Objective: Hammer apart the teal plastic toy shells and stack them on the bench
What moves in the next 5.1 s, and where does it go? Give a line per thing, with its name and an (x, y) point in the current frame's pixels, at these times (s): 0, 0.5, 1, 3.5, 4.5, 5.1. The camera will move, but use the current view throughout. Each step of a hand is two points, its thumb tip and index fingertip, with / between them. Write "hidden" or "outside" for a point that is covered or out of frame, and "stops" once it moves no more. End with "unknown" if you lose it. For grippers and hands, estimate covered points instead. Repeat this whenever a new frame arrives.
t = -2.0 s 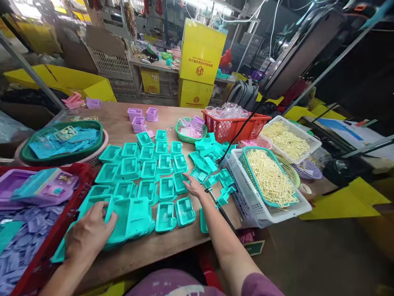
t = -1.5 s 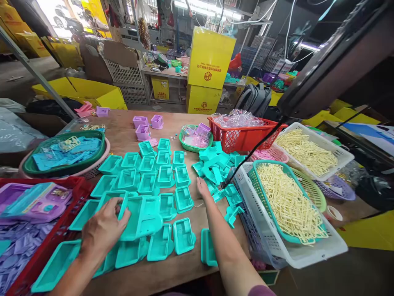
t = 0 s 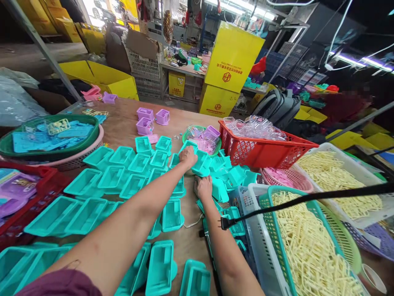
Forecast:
teal plastic toy shell: (198, 160) (206, 161) (204, 163) hidden hidden hidden
teal basket of pale yellow parts: (311, 245) (311, 245) (311, 245) (311, 245) (304, 243) (297, 240)
large white plastic crate: (271, 251) (271, 251) (271, 251) (271, 251) (278, 263) (277, 271)
right hand: (196, 181)/(196, 176) (199, 181)/(198, 176) (210, 181)/(210, 182) outside outside/(354, 290) (356, 293)/(352, 290)

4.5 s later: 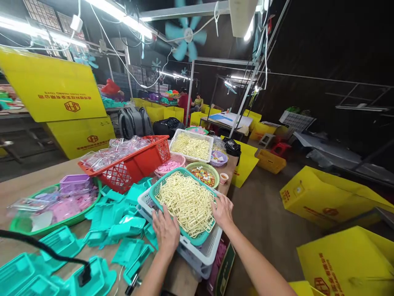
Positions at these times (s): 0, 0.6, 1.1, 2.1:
large white plastic crate: (188, 230) (189, 235) (206, 226) (205, 212)
left hand: (173, 215)/(163, 206) (170, 216)/(160, 206) (172, 194)/(167, 187) (194, 169)/(194, 170)
right hand: (214, 203)/(214, 200) (212, 202)/(212, 201) (198, 175)/(198, 174) (200, 178)/(199, 177)

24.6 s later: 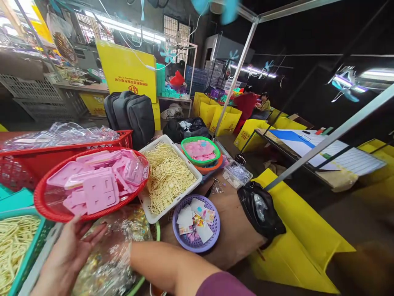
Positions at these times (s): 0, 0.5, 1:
round red basket of pink parts: (92, 183) (100, 183) (100, 183)
clear bag of colourful small pieces: hidden (116, 264) (107, 269)
left hand: (95, 212)/(95, 213) (108, 256)/(102, 237) (80, 270)/(83, 263)

